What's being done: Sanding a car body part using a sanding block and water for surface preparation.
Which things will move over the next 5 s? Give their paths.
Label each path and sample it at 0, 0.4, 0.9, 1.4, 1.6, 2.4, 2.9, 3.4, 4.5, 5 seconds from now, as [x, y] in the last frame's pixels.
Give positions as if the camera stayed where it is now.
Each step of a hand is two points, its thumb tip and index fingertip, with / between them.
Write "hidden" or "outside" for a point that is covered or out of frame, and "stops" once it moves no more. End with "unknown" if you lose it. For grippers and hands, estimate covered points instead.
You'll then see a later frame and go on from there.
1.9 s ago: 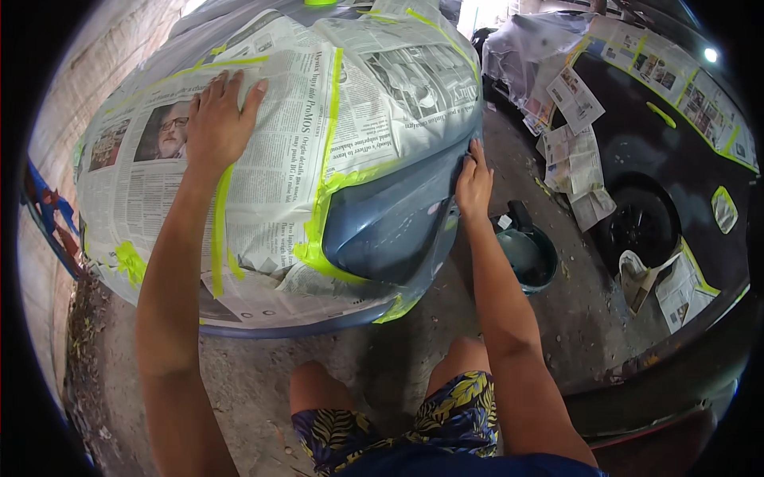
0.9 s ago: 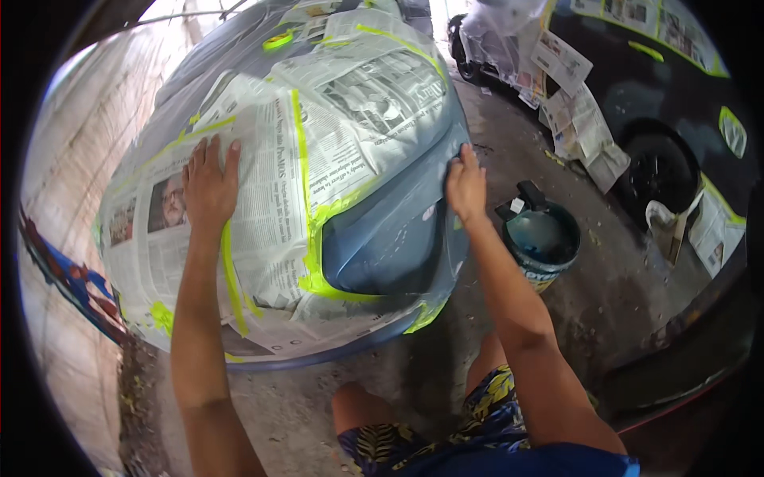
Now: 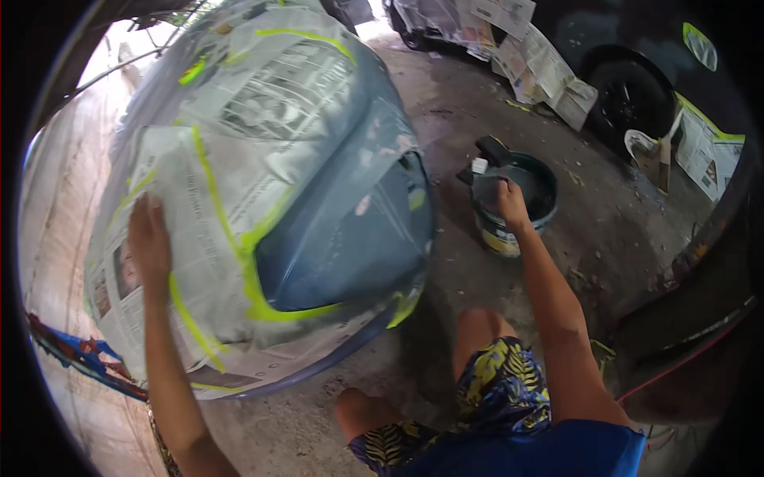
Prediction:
grey sandpaper piece: [487, 191] [486, 174] [484, 157] [478, 170] [495, 148] [358, 179] [364, 158] [377, 133] [374, 132] [388, 116]
left hand: [155, 204]/[143, 197] [143, 211]/[135, 202] [142, 213]/[135, 204] [148, 209]/[140, 201] [152, 208]/[141, 199] [165, 200]/[146, 194] stops
right hand: [496, 180]/[490, 175] [505, 215]/[509, 202] [490, 167]/[484, 159] [482, 169]/[479, 166] [486, 141]/[484, 133] [343, 194]/[358, 160] [350, 168]/[373, 138] [363, 155]/[378, 129] [370, 141]/[380, 116] [381, 122]/[386, 104]

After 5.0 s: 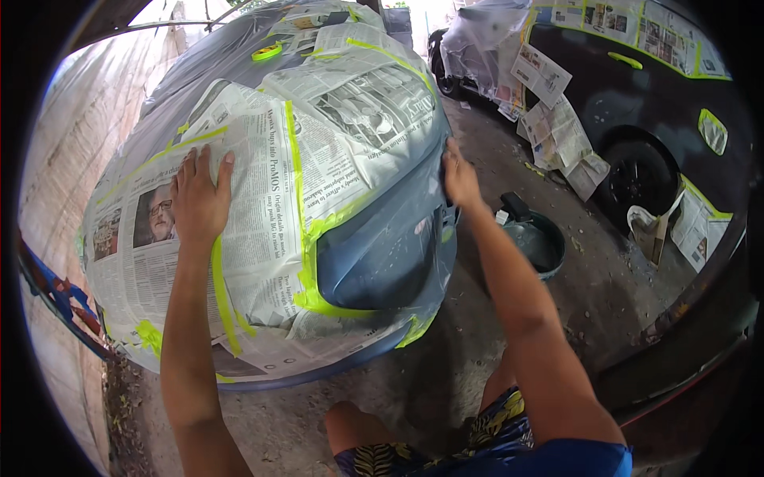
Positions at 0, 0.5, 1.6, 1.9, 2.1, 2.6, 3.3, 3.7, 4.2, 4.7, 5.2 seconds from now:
grey sandpaper piece: [448, 155] [432, 188] [430, 196] [429, 198] hidden hidden hidden [360, 250] [432, 174] [433, 162] [436, 157]
right hand: [443, 159]/[447, 144] [418, 208]/[430, 183] [394, 239]/[408, 210] [417, 221]/[420, 189] [389, 252]/[384, 215] [394, 247]/[381, 216] [392, 235]/[381, 206] [388, 243]/[374, 219] [427, 190]/[432, 163] [426, 183]/[430, 161] [434, 168]/[436, 152]

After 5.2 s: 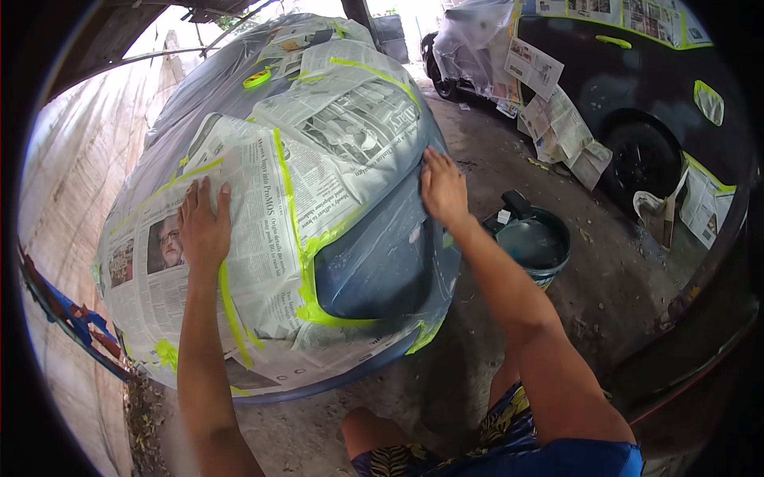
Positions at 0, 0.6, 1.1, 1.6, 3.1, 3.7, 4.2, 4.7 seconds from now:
grey sandpaper piece: [427, 165] [358, 247] [396, 208] [359, 242] [329, 259] [495, 200] [391, 215] [361, 238]
right hand: [426, 176]/[427, 160] [381, 251]/[369, 230] [397, 225]/[387, 202] [373, 247]/[357, 237] [355, 259]/[341, 248] [508, 186]/[498, 185] [416, 211]/[393, 192] [381, 242]/[355, 233]

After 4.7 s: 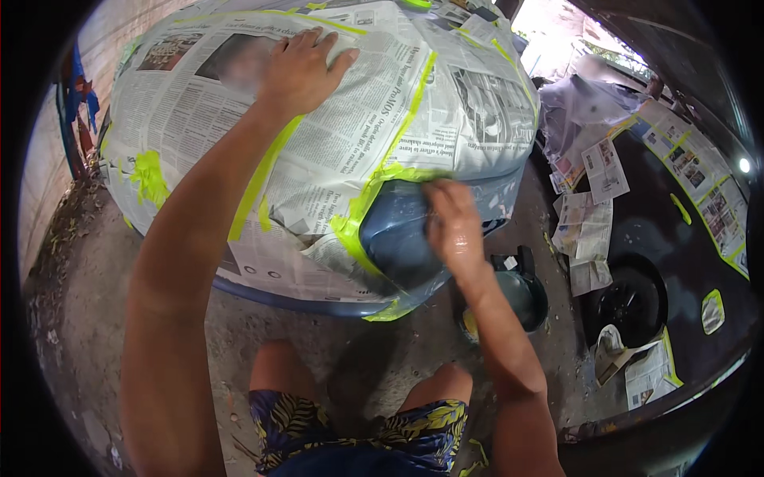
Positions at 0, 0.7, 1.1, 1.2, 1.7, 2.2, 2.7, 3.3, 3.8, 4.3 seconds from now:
grey sandpaper piece: [431, 197] [452, 189] [499, 188] [473, 182] [489, 178] [506, 176] [525, 171] [515, 160] [518, 153] [523, 127]
left hand: [349, 57]/[328, 34] [347, 58]/[330, 32] [337, 57]/[324, 33] [335, 56]/[325, 33] [324, 56]/[315, 34] unknown
right hand: [443, 213]/[432, 188] [450, 210]/[447, 189] [483, 196]/[486, 179] [464, 205]/[467, 186] [486, 200]/[489, 184] [504, 194]/[508, 180] [529, 161]/[523, 164] [517, 152]/[516, 159] [520, 148]/[519, 156] [521, 123]/[521, 129]

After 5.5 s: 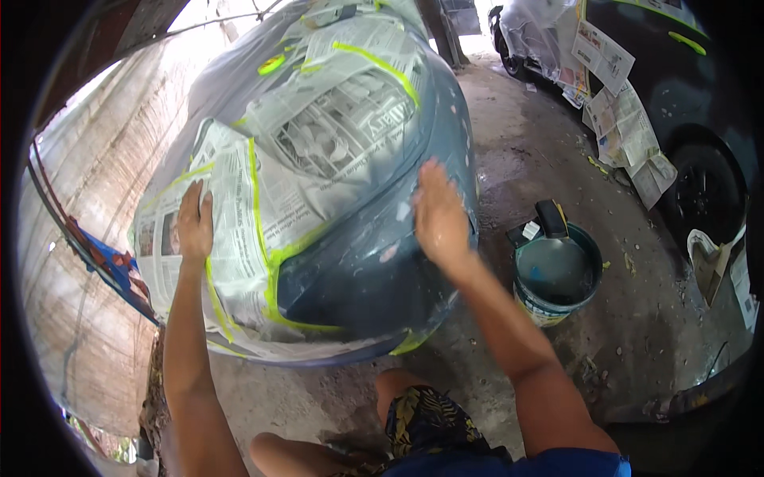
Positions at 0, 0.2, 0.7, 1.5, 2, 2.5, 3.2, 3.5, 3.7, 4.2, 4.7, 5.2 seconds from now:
grey sandpaper piece: hidden hidden [425, 171] hidden hidden hidden [547, 271] [551, 258] [553, 249] [530, 230] [514, 194] [432, 176]
right hand: [412, 200]/[420, 171] [391, 225]/[386, 197] [428, 201]/[413, 179] [439, 140]/[440, 118] [421, 202]/[424, 172] [417, 197]/[422, 167] [543, 266]/[546, 267] [543, 288]/[544, 285] [548, 257]/[548, 253] [530, 236]/[527, 229] [516, 208]/[518, 191] [420, 205]/[427, 178]

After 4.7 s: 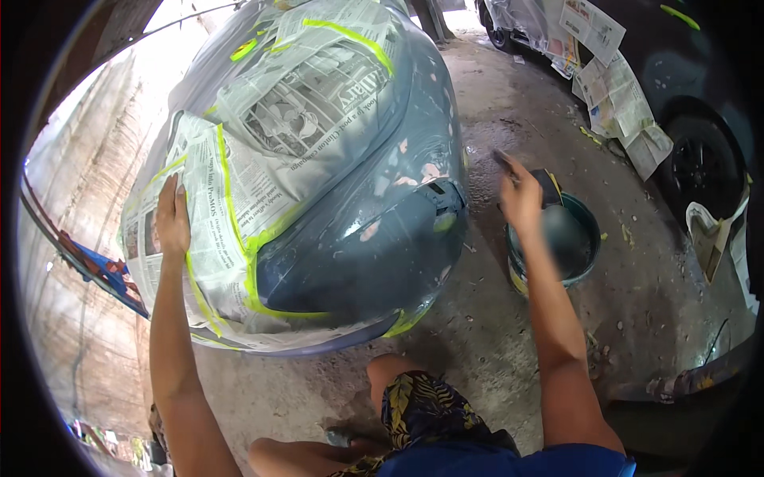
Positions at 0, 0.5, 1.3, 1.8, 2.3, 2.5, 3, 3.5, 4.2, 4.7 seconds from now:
grey sandpaper piece: [503, 162] [412, 146] [403, 147] [378, 182] [409, 141] [385, 178] [428, 92] [409, 153] hidden hidden
right hand: [506, 177]/[507, 159] [399, 178]/[406, 149] [396, 179]/[402, 150] [389, 190]/[388, 160] [399, 169]/[406, 140] [391, 185]/[391, 154] [416, 122]/[427, 104] [397, 184]/[403, 153] [404, 190]/[413, 160] [403, 184]/[413, 158]

